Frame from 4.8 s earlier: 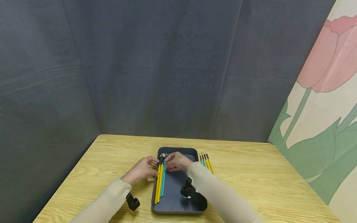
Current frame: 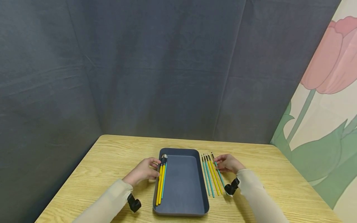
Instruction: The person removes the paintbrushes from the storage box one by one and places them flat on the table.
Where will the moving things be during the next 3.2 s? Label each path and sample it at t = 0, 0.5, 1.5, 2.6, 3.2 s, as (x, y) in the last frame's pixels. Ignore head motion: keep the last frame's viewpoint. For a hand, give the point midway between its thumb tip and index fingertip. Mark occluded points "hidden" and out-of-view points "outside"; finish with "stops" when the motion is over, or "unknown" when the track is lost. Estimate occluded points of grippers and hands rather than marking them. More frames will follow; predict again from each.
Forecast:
right hand: (219, 165) (218, 166) (217, 167) (205, 155) (182, 157)

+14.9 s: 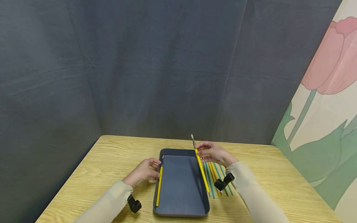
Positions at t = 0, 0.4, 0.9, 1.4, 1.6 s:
yellow paintbrush with pale bristles: (201, 165) (217, 162) (229, 165) (230, 173) hidden
right hand: (200, 151) (216, 148) (228, 153) (229, 163) unknown

